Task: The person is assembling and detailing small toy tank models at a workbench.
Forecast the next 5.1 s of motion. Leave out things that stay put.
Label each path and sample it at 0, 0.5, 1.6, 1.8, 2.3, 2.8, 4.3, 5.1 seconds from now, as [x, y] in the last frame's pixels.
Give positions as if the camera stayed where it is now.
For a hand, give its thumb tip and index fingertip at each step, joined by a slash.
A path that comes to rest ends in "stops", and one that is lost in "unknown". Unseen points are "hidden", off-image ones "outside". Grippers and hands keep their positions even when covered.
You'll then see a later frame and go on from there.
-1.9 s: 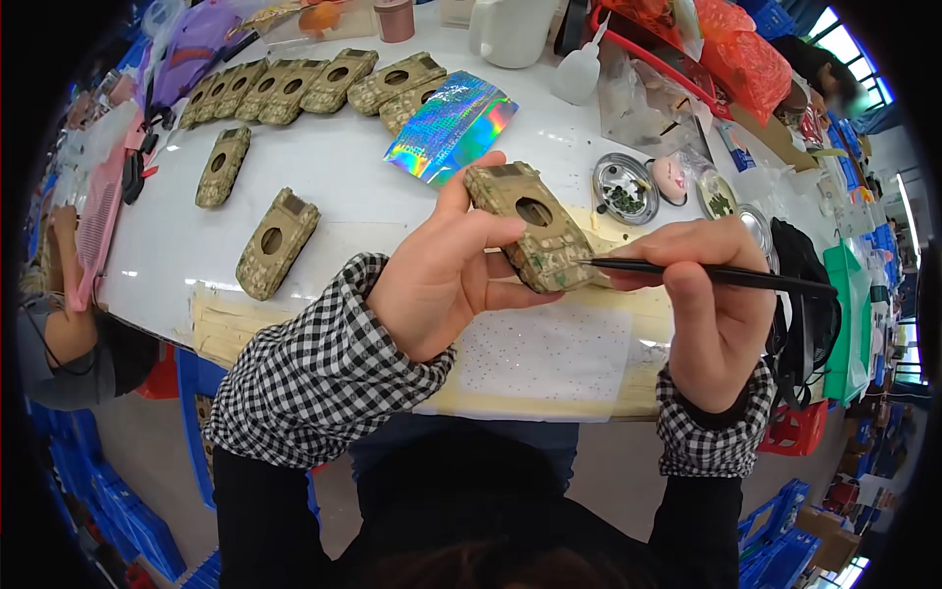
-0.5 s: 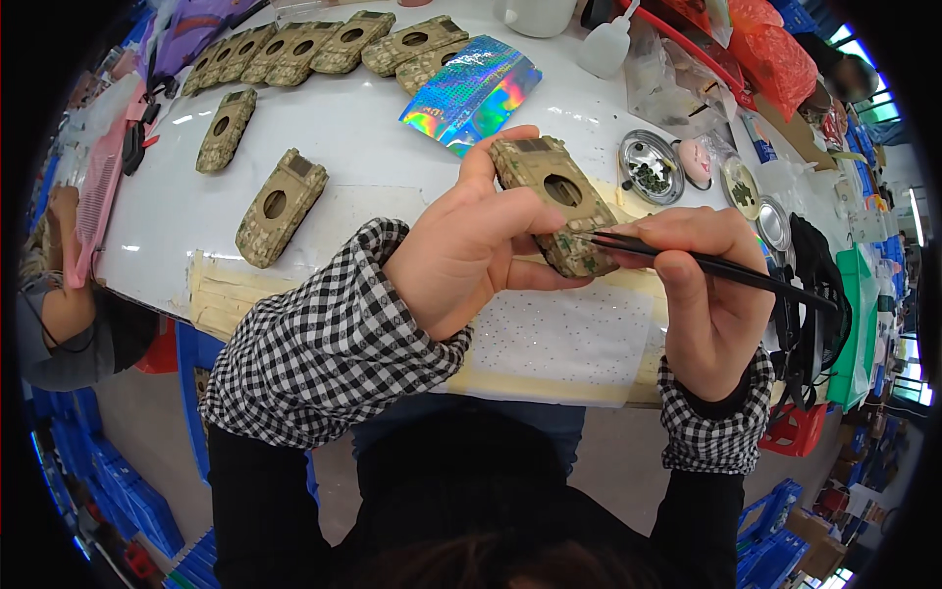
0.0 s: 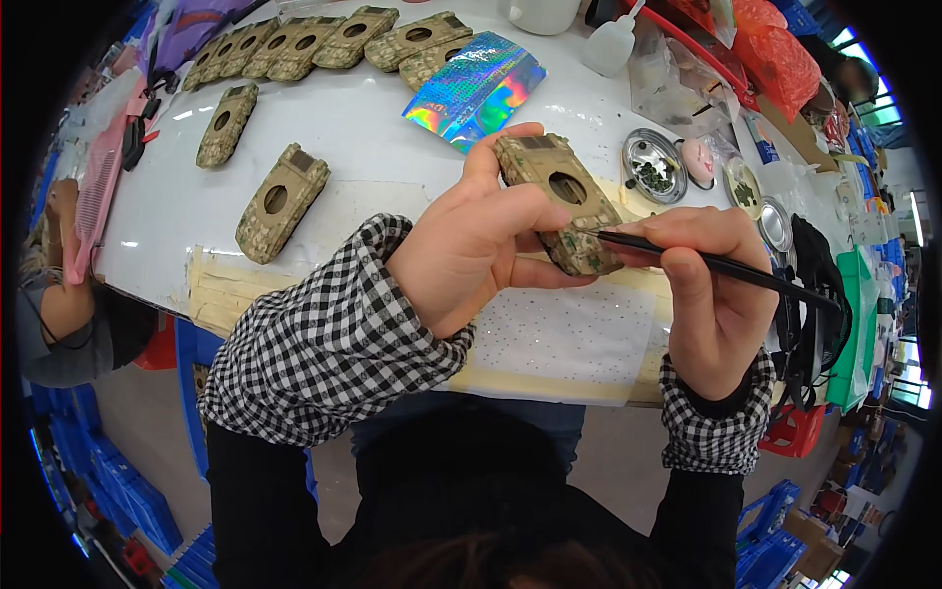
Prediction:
camouflage toy tank hull: [564, 205] [563, 204] [563, 205] [563, 205] [563, 205] [563, 206] [568, 206] [592, 236]
black tweezers: [712, 261] hidden hidden [708, 264] [707, 263] [706, 262] [705, 269] [726, 286]
thin glue applicator stick: hidden hidden hidden hidden hidden hidden [659, 229] [652, 261]

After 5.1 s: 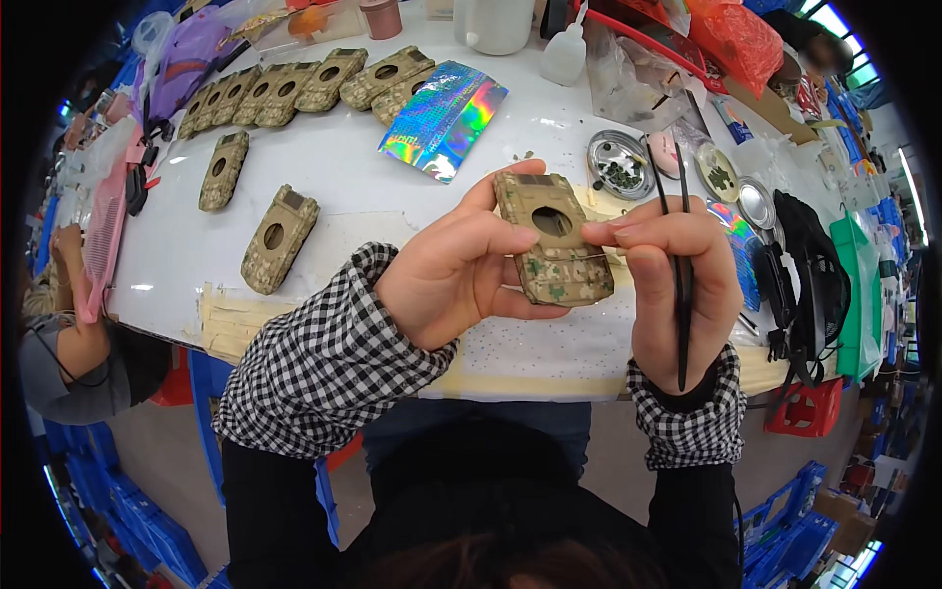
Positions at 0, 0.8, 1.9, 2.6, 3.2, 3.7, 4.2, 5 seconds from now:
camouflage toy tank hull: [553, 239] [552, 238] [534, 214] [534, 216] [534, 217] [534, 217] hidden hidden
black tweezers: [680, 265] [694, 261] [662, 339] [645, 315] stops
thin glue applicator stick: [609, 253] [620, 246] [624, 235] stops
left hand: [522, 226]/[544, 172] [519, 226]/[544, 171] [495, 203]/[526, 154] unknown
right hand: [621, 246]/[626, 234] [652, 236]/[650, 228] [624, 337]/[625, 316] [605, 321]/[610, 318] [608, 318]/[612, 317] stops

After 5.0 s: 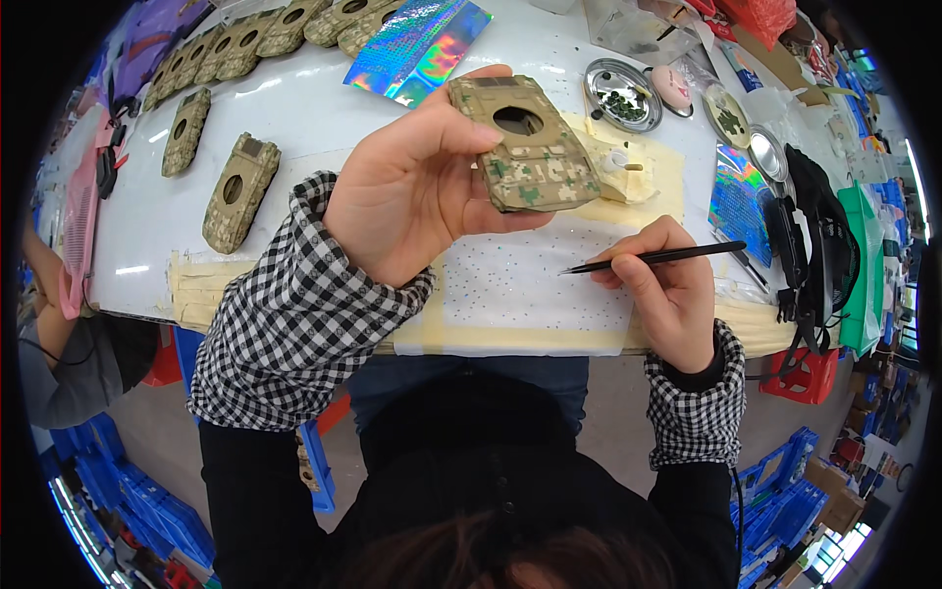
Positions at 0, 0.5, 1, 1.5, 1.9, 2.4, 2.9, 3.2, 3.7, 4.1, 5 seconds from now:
black tweezers: [653, 258] [652, 258] [662, 254] [738, 184] [697, 179] [698, 183] [698, 180] [694, 180] [693, 183] [692, 186] [735, 180]
right hand: [617, 259]/[616, 257] [614, 260]/[614, 261] [628, 252]/[628, 253] [696, 179]/[690, 170] [623, 178]/[626, 164] [626, 178]/[630, 166] [619, 176]/[622, 163] [614, 181]/[621, 166] [611, 188]/[621, 166] [609, 193]/[621, 166] [731, 183]/[717, 139]

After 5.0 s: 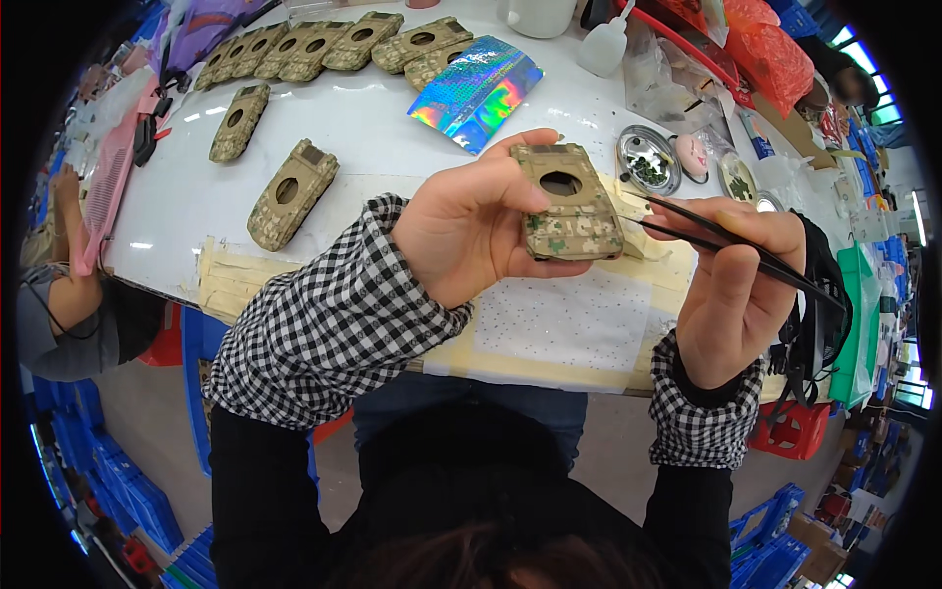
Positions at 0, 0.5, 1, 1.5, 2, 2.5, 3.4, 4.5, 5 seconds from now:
camouflage toy tank hull: [565, 200] [566, 202] [567, 202] [566, 199] [568, 185] [551, 173] [571, 217] [564, 201] [559, 182]
black tweezers: [736, 247] [741, 248] [748, 248] [737, 236] [749, 241] [693, 274] [718, 274] [737, 279] [717, 321]
thin glue applicator stick: [652, 229] [652, 229] [652, 229] [652, 229] [652, 229] [652, 229] [657, 237] [689, 221] [652, 228]
left hand: [532, 192]/[569, 137] [538, 204]/[568, 137] [532, 197]/[570, 139] [525, 186]/[572, 138] [517, 126]/[555, 118] [508, 117]/[579, 145] [525, 156]/[591, 186] [518, 140]/[584, 165] [501, 121]/[577, 146]
right hand: [732, 251]/[726, 213] [756, 259]/[728, 205] [750, 248]/[737, 211] [711, 209]/[721, 203] [722, 209]/[709, 196] [651, 243]/[668, 219] [653, 237]/[670, 217] [707, 221]/[715, 214] [684, 310]/[717, 239]

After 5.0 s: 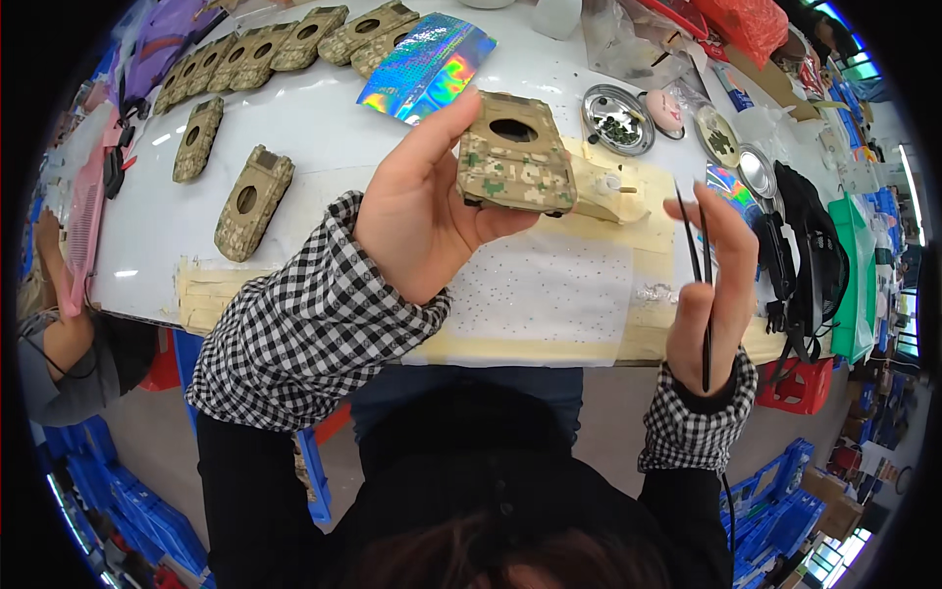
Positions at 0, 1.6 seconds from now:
black tweezers: [702, 283] [619, 320]
right hand: [665, 274]/[695, 195] [562, 330]/[569, 321]

